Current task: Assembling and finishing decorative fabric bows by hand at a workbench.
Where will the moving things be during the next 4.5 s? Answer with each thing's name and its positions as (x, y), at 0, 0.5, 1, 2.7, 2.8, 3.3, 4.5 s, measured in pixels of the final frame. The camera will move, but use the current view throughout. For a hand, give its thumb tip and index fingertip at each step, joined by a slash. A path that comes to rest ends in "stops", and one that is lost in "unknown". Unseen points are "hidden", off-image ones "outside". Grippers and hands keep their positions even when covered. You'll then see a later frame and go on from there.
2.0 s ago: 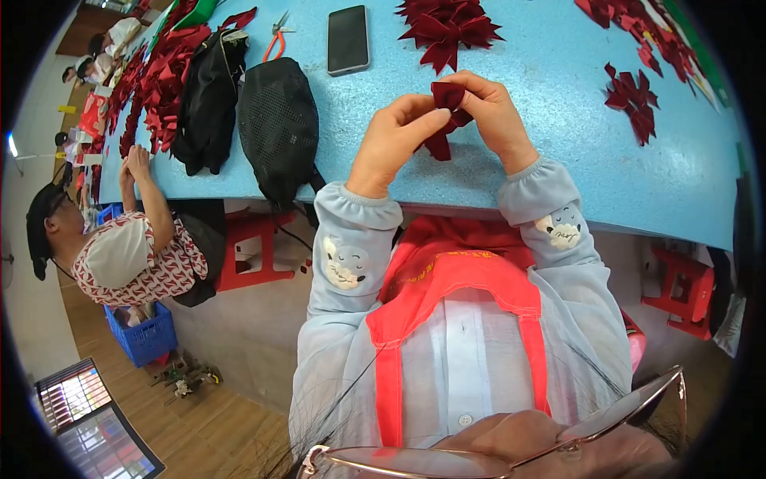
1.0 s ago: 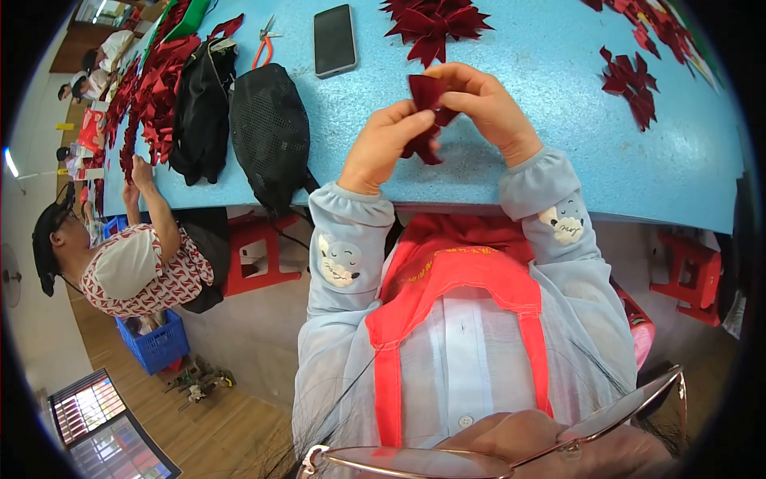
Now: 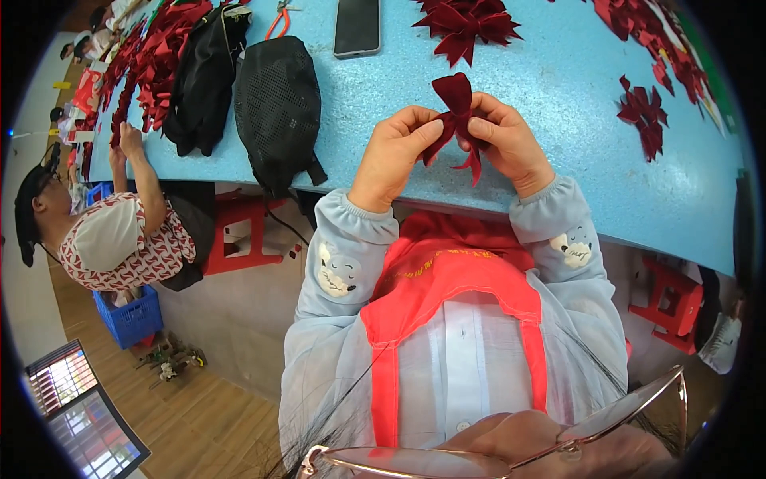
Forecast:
dark red velvet bow: (456, 120) (444, 128) (430, 123) (451, 128) (450, 128) (448, 131) (449, 143)
left hand: (440, 121)/(445, 123) (442, 140)/(438, 126) (426, 124)/(416, 114) (437, 129)/(437, 120) (436, 129)/(434, 119) (434, 123)/(431, 117) (441, 133)/(435, 127)
right hand: (469, 120)/(456, 108) (455, 127)/(448, 111) (446, 136)/(445, 112) (458, 119)/(456, 111) (458, 118)/(456, 110) (458, 119)/(452, 109) (449, 138)/(466, 124)

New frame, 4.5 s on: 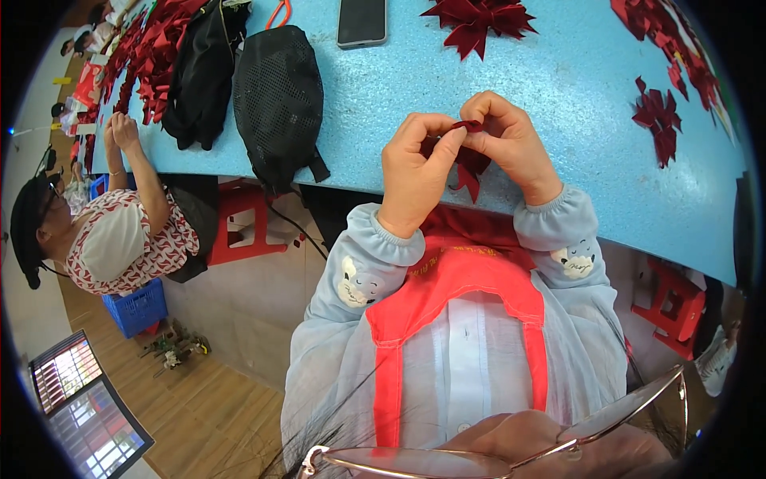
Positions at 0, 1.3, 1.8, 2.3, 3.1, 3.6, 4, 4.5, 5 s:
dark red velvet bow: (464, 146) (460, 147) (464, 152) (465, 154) (460, 139) (450, 139) (450, 152) (447, 143) (443, 127)
left hand: (457, 135)/(451, 128) (445, 123)/(444, 118) (446, 125)/(445, 120) (450, 131)/(447, 124) (440, 121)/(437, 114) (430, 137)/(436, 131) (434, 146)/(436, 130) (434, 146)/(427, 121) (413, 122)/(402, 107)
right hand: (465, 141)/(483, 127) (467, 124)/(465, 112) (469, 130)/(461, 114) (469, 131)/(462, 115) (470, 135)/(474, 114) (465, 143)/(463, 126) (464, 155)/(460, 144) (471, 147)/(477, 136) (473, 121)/(462, 104)

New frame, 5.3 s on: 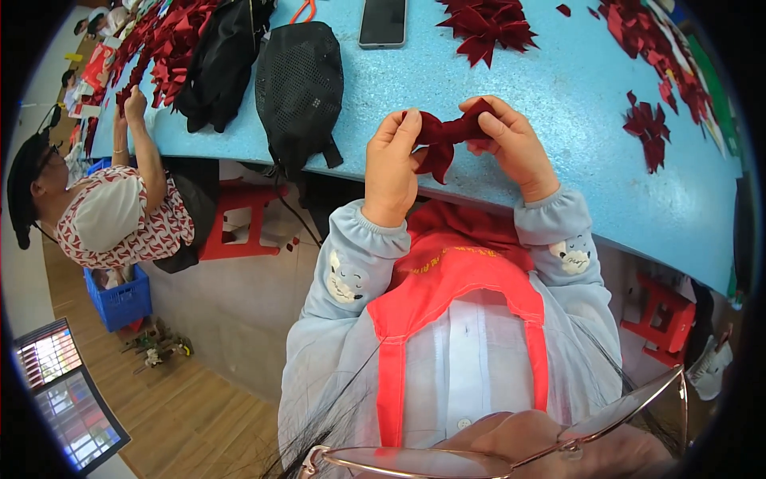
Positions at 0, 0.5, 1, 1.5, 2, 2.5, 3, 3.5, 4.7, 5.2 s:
dark red velvet bow: (450, 131) (465, 136) (479, 143) (477, 141) (480, 141) (467, 130) (485, 118) (483, 115) (485, 119) (477, 128)
left hand: (419, 119)/(423, 113) (465, 133)/(459, 125) (467, 150)/(472, 142) (469, 145)/(478, 131) (474, 136)/(476, 128) (463, 115)/(461, 115) (460, 100)/(458, 87) (490, 119)/(486, 112) (457, 101)/(463, 98) (467, 105)/(472, 103)
right hand: (478, 123)/(466, 109) (481, 130)/(475, 116) (488, 139)/(486, 131) (493, 139)/(492, 121) (497, 123)/(491, 113) (512, 119)/(500, 107) (515, 105)/(506, 96) (516, 112)/(509, 104) (510, 116)/(508, 105) (484, 128)/(487, 121)

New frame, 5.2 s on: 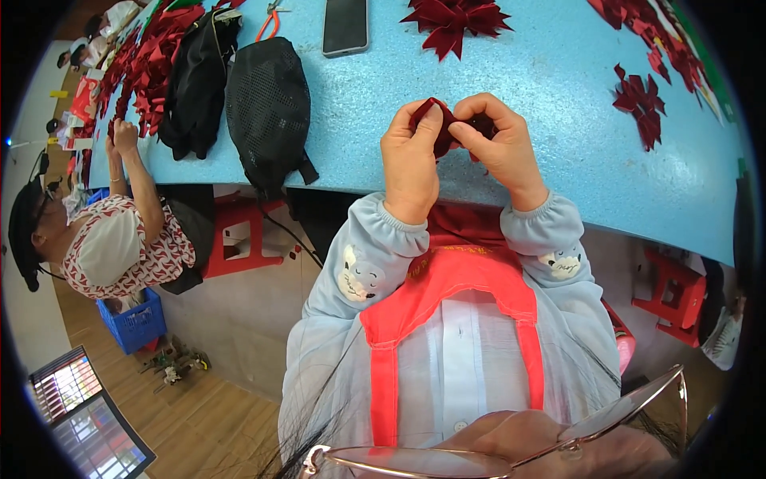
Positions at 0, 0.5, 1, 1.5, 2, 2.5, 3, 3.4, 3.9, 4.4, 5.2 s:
dark red velvet bow: (446, 128) (449, 115) (463, 117) (457, 121) (472, 123) (464, 120) (464, 115) (449, 90) (477, 104) (452, 86) (467, 109)
left hand: (432, 106)/(439, 102) (424, 99)/(429, 91) (469, 116)/(457, 105) (443, 109)/(443, 108) (443, 106)/(454, 110) (424, 104)/(441, 111) (385, 103)/(415, 99) (433, 95)/(448, 95) (454, 103)/(464, 105) (450, 93)/(443, 84) (456, 107)/(456, 99)
right hand: (454, 128)/(457, 119) (475, 112)/(473, 100) (489, 99)/(477, 97) (480, 98)/(469, 101) (505, 92)/(482, 102) (507, 86)/(478, 103) (512, 76)/(492, 107) (541, 92)/(510, 80) (492, 86)/(478, 79) (509, 90)/(501, 84) (486, 109)/(491, 107)

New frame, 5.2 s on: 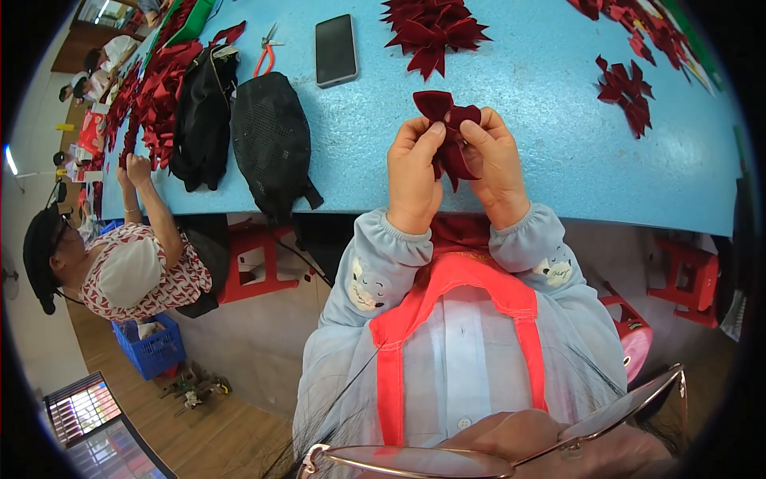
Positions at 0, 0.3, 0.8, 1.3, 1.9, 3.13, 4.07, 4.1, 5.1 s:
dark red velvet bow: (449, 125) (452, 129) (456, 124) (462, 136) (467, 137) (470, 144) (456, 150) (455, 152) (479, 145)
left hand: (438, 125)/(438, 116) (440, 126)/(445, 118) (442, 125)/(444, 115) (447, 138)/(447, 126) (456, 145)/(458, 135) (460, 140)/(464, 133) (447, 138)/(450, 128) (446, 139)/(449, 129) (473, 136)/(472, 116)
right hand: (467, 122)/(472, 119) (474, 121)/(475, 108) (464, 124)/(468, 105) (461, 140)/(462, 127) (467, 139)/(465, 126) (472, 147)/(470, 136) (472, 154)/(471, 145) (471, 156)/(470, 148) (498, 129)/(490, 114)

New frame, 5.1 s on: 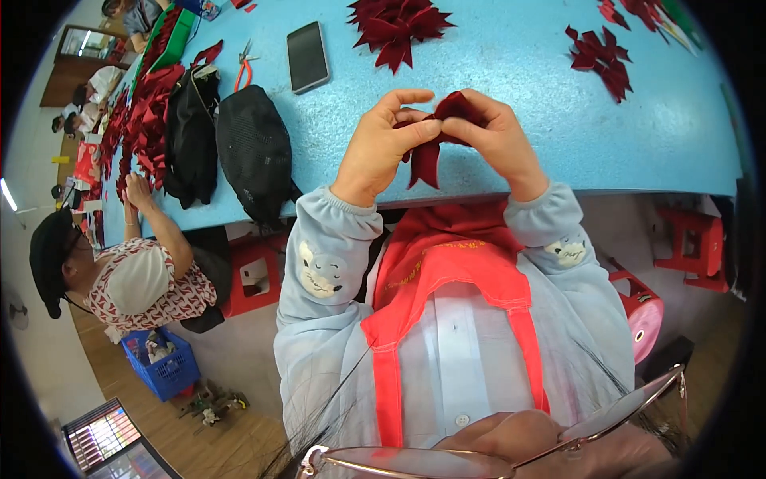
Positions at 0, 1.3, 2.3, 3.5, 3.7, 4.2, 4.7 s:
dark red velvet bow: (440, 127) (431, 106) (429, 115) stops
left hand: (432, 119)/(431, 100) (392, 106)/(399, 104) (431, 177)/(416, 134) (369, 141)/(371, 123) (396, 152)/(403, 139) (427, 144)/(438, 126) (371, 132)/(369, 126)
right hand: (458, 110)/(450, 96) (478, 74)/(471, 80) (489, 135)/(478, 116) (485, 141)/(481, 127) (480, 149)/(471, 137) (480, 151)/(473, 142) (482, 102)/(482, 91)

